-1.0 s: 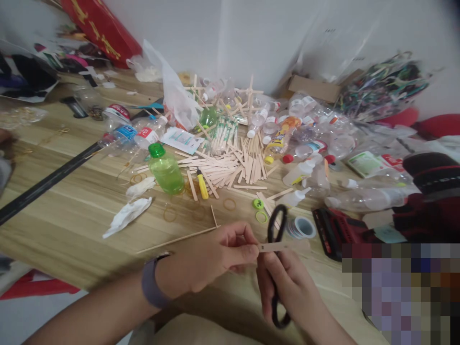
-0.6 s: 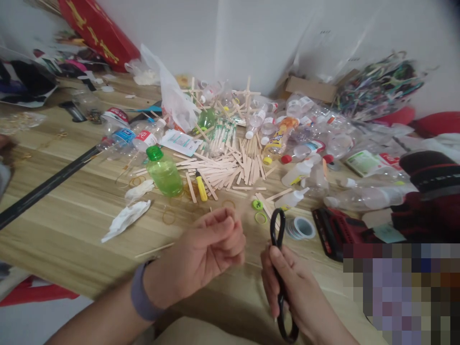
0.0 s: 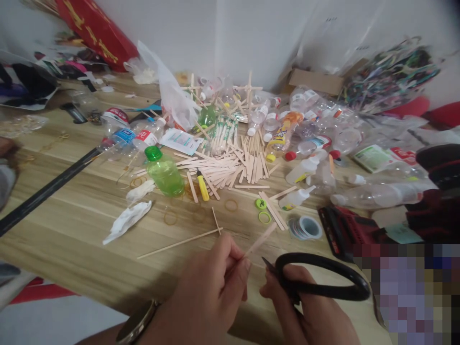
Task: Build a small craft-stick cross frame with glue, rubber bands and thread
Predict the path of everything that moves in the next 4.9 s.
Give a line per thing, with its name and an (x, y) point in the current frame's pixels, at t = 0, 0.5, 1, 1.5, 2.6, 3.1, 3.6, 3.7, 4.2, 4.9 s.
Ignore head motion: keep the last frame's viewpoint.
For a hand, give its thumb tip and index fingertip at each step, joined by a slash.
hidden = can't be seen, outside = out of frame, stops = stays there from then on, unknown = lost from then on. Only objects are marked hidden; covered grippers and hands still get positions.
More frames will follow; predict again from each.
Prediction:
black-handled scissors: (291, 284) (280, 277) (283, 281) (300, 293) (289, 251) (278, 258) (295, 250) (385, 260) (304, 266) (296, 266)
wooden craft stick with a hole: (250, 250) (256, 254) (262, 264) (251, 241) (262, 244) (260, 246) (264, 247) (266, 248) (269, 255) (267, 260)
left hand: (248, 257)/(243, 273) (250, 265)/(251, 279) (257, 278)/(266, 289) (239, 239)/(247, 245) (256, 237)/(254, 262) (258, 236)/(255, 260) (259, 239)/(256, 265) (258, 237)/(254, 267) (268, 256)/(272, 268) (269, 259)/(275, 263)
right hand: (265, 279)/(262, 272) (260, 275)/(257, 276) (265, 273)/(258, 289) (274, 282)/(272, 295) (271, 250)/(265, 252) (277, 248)/(266, 249) (287, 244)/(278, 259) (344, 241)/(324, 263) (283, 260)/(279, 264) (279, 263)/(271, 263)

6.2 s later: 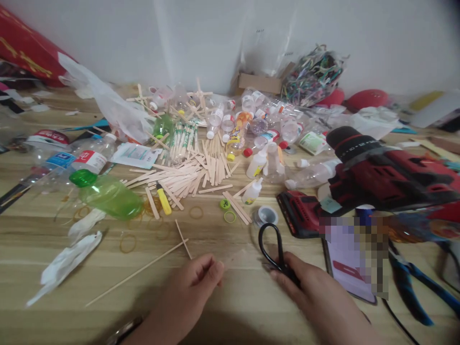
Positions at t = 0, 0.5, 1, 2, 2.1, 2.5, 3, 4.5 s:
wooden craft stick with a hole: (226, 263) (228, 266) (221, 277) (175, 267) (175, 271) (183, 280) (211, 284) (196, 273)
left hand: (223, 260)/(214, 287) (226, 267)/(221, 287) (219, 282)/(225, 291) (168, 274)/(174, 280) (167, 279)/(174, 286) (175, 285)/(179, 298) (204, 283)/(216, 283) (196, 275)/(199, 304)
right hand: (275, 269)/(275, 272) (280, 282)/(269, 264) (312, 314)/(294, 285) outside/(179, 329) outside (247, 255)/(238, 232) (228, 282)/(220, 272) (297, 282)/(289, 270)

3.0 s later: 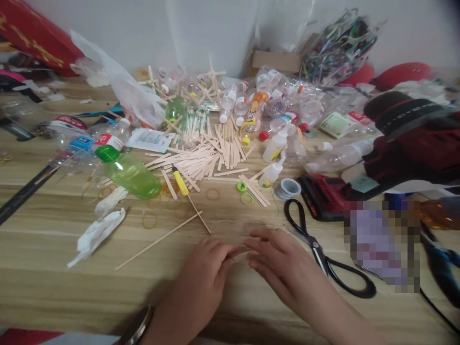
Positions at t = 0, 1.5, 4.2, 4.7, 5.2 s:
black-handled scissors: (318, 252) (324, 252) hidden (263, 284) (268, 286)
wooden craft stick with a hole: (236, 257) (224, 243) (224, 254) stops
left hand: (229, 256)/(240, 256) (224, 245)/(229, 272) (228, 266)/(235, 273) (229, 267)/(236, 269) (222, 267)/(232, 275)
right hand: (256, 254)/(245, 246) (326, 259)/(315, 249) unknown

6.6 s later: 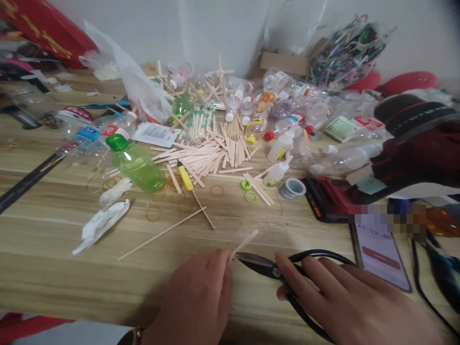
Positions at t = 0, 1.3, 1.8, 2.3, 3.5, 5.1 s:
black-handled scissors: (280, 273) (351, 268) (312, 275) (278, 282) (283, 270) (287, 274)
wooden craft stick with a hole: (235, 252) (239, 252) (236, 248) (236, 251) (238, 260) (243, 268)
left hand: (221, 263)/(233, 267) (232, 253)/(239, 266) (230, 251)/(235, 262) (225, 258)/(231, 269) (222, 269)/(230, 279) (228, 274)/(235, 287)
right hand: (305, 285)/(281, 260) (354, 291)/(314, 243) unknown

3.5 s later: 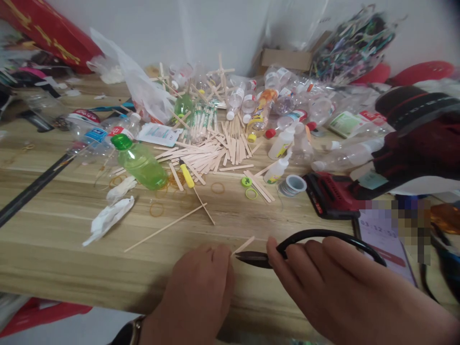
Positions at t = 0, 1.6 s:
right hand: (304, 276)/(266, 247) (299, 268)/(278, 263)

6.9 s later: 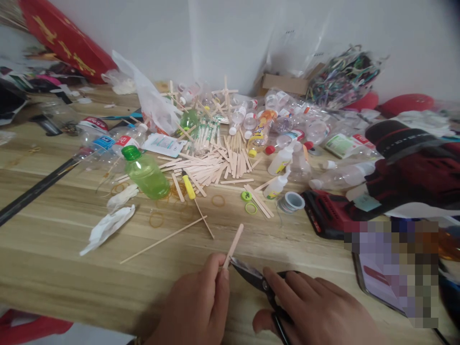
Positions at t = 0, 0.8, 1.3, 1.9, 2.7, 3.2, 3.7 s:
black-handled scissors: (268, 288) (265, 283) (273, 274) hidden hidden (258, 270) (271, 270)
wooden craft stick with a hole: (229, 257) (229, 256) (228, 251) (228, 248) (227, 244) (225, 243) (230, 246)
left hand: (221, 268)/(232, 271) (218, 269)/(230, 272) (221, 264)/(235, 261) (226, 260)/(232, 258) (220, 258)/(229, 257) (224, 248)/(231, 261) (228, 253)/(232, 258)
right hand: (270, 313)/(265, 277) (265, 306)/(263, 274) (263, 303)/(259, 266) unknown

